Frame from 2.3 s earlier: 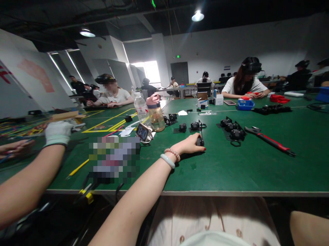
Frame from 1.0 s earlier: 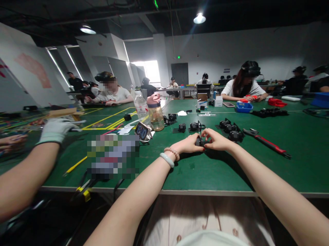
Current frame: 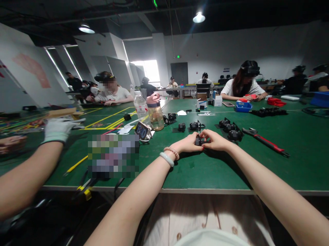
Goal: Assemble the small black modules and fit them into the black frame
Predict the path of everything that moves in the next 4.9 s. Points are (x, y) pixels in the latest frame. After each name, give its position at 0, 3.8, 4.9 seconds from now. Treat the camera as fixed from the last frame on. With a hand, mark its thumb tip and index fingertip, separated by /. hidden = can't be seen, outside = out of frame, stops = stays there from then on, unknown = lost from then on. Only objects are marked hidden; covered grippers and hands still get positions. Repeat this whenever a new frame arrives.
left hand: (203, 150)/(201, 139) (164, 205)/(165, 206) (197, 146)/(197, 142)

